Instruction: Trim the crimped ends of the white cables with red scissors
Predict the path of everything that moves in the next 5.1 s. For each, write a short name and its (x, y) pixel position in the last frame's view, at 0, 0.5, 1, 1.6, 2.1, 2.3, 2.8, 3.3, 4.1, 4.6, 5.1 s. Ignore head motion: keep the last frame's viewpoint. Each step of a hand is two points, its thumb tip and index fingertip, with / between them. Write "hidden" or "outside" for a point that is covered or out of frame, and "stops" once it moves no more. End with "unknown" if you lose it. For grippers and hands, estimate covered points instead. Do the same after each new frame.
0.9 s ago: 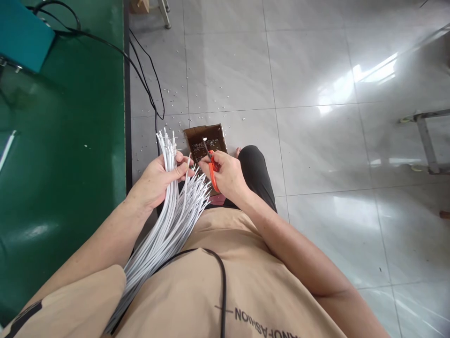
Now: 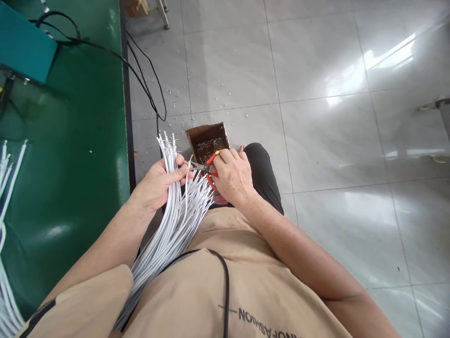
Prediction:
red-handled scissors: (209, 169) (208, 160) (214, 161) (211, 162) (219, 160) (211, 171) (208, 170) (214, 156) (209, 167) stops
left hand: (192, 167)/(180, 166) (195, 167)/(186, 164) (196, 171)/(195, 156) (195, 170)/(191, 158) stops
right hand: (216, 163)/(216, 169) (193, 168)/(192, 167) (201, 167)/(198, 168) (193, 172)/(194, 173) (202, 164)/(201, 169) (208, 173)/(210, 177) (210, 169)/(214, 174) (195, 155)/(194, 167) (211, 165)/(213, 168) stops

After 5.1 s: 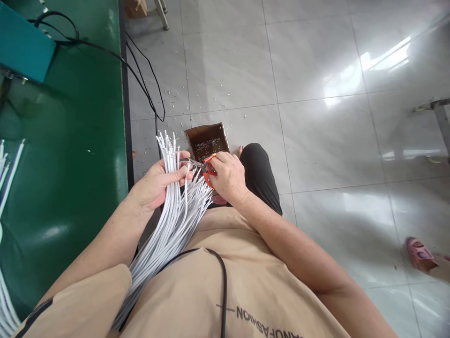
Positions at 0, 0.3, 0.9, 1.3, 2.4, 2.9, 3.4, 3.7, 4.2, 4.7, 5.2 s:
red-handled scissors: (206, 167) (208, 166) (221, 148) (199, 154) (202, 162) (205, 161) (206, 149) (206, 152) (206, 157) (206, 157) (203, 160)
left hand: (189, 168)/(188, 157) (190, 169)/(189, 156) (188, 159)/(191, 152) (193, 164)/(192, 155) (189, 162)/(178, 153) (188, 161)/(178, 155) (192, 160)/(181, 157) (193, 163)/(177, 157) (191, 162)/(177, 156) (190, 160)/(183, 146) (191, 164)/(188, 149)
right hand: (207, 163)/(211, 170) (207, 164)/(213, 173) (201, 148)/(203, 149) (186, 153)/(188, 156) (204, 166)/(212, 170) (198, 164)/(203, 168) (188, 152)/(191, 156) (189, 155)/(192, 158) (188, 160)/(197, 169) (196, 159)/(196, 164) (209, 155)/(212, 161)

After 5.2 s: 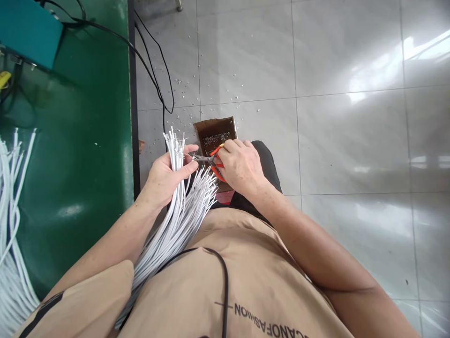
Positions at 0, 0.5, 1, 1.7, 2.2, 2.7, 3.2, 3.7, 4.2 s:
red-handled scissors: (212, 160) (217, 147) (215, 147) (212, 147) (207, 159) (209, 162) (221, 147) (211, 151) (213, 156)
left hand: (199, 164)/(196, 148) (200, 164)/(195, 145) (198, 164)/(198, 155) (197, 160)/(182, 156) (195, 160)/(180, 157) (194, 161)/(183, 157) stops
right hand: (219, 155)/(221, 161) (198, 149)/(202, 159) unknown

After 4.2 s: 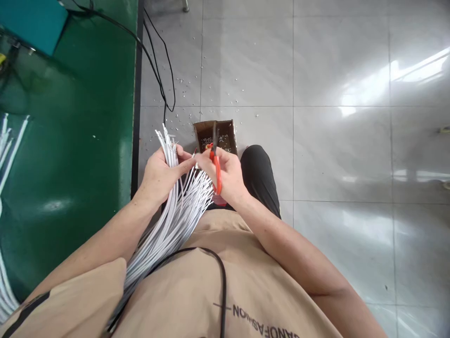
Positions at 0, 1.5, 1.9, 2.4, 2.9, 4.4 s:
red-handled scissors: (214, 157) (212, 164) (211, 166) (219, 151) (219, 152) (211, 156)
left hand: (198, 162)/(185, 155) (198, 165)/(188, 151) (198, 161)/(188, 152) (200, 162)/(189, 152) (200, 164)/(190, 153) (203, 168)/(203, 149)
right hand: (200, 155)/(203, 163) (213, 168)/(220, 172) (212, 170)/(218, 176) (202, 155)/(198, 155) (200, 155)/(196, 155) (196, 157)/(199, 161)

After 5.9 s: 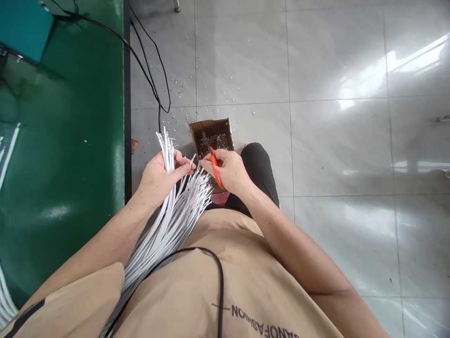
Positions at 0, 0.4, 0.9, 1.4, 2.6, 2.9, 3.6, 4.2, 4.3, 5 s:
red-handled scissors: (212, 159) (212, 154) (215, 154) (210, 162) (209, 153) (211, 148) (206, 156) (203, 162) (203, 163) (211, 142)
left hand: (195, 165)/(181, 160) (196, 169)/(183, 160) (196, 168)/(190, 153) (193, 165)/(191, 148) (196, 166)/(192, 148) (194, 164)/(195, 158) (190, 160)/(177, 157) (191, 162)/(178, 159) (191, 161)/(178, 158) (193, 161)/(181, 162)
right hand: (202, 162)/(205, 168) (195, 160)/(195, 160) (195, 162)/(197, 164) (207, 165)/(211, 172) (189, 156)/(192, 162) (196, 148)/(194, 150) (199, 159)/(210, 167) (199, 165)/(209, 172) (199, 165)/(208, 171) (189, 151)/(190, 156)

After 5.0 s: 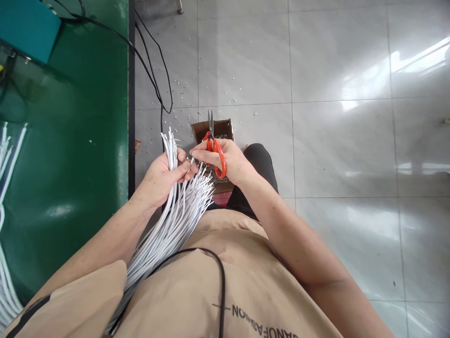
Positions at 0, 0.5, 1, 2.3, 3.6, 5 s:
red-handled scissors: (213, 143) (214, 150) (210, 148) (207, 166) (210, 174) (227, 161)
bundle of white cables: (174, 220) (173, 220) (174, 219) (178, 218) (181, 232) (180, 240)
left hand: (196, 162)/(183, 162) (194, 161)/(181, 160) (196, 164)/(182, 160) (198, 174)/(199, 160) (196, 175)/(184, 173) (202, 179)/(183, 175)
right hand: (192, 152)/(193, 156) (196, 153)/(195, 155) (197, 156)/(196, 157) (192, 164)/(191, 165) (207, 179)/(215, 181) (206, 164)/(205, 167)

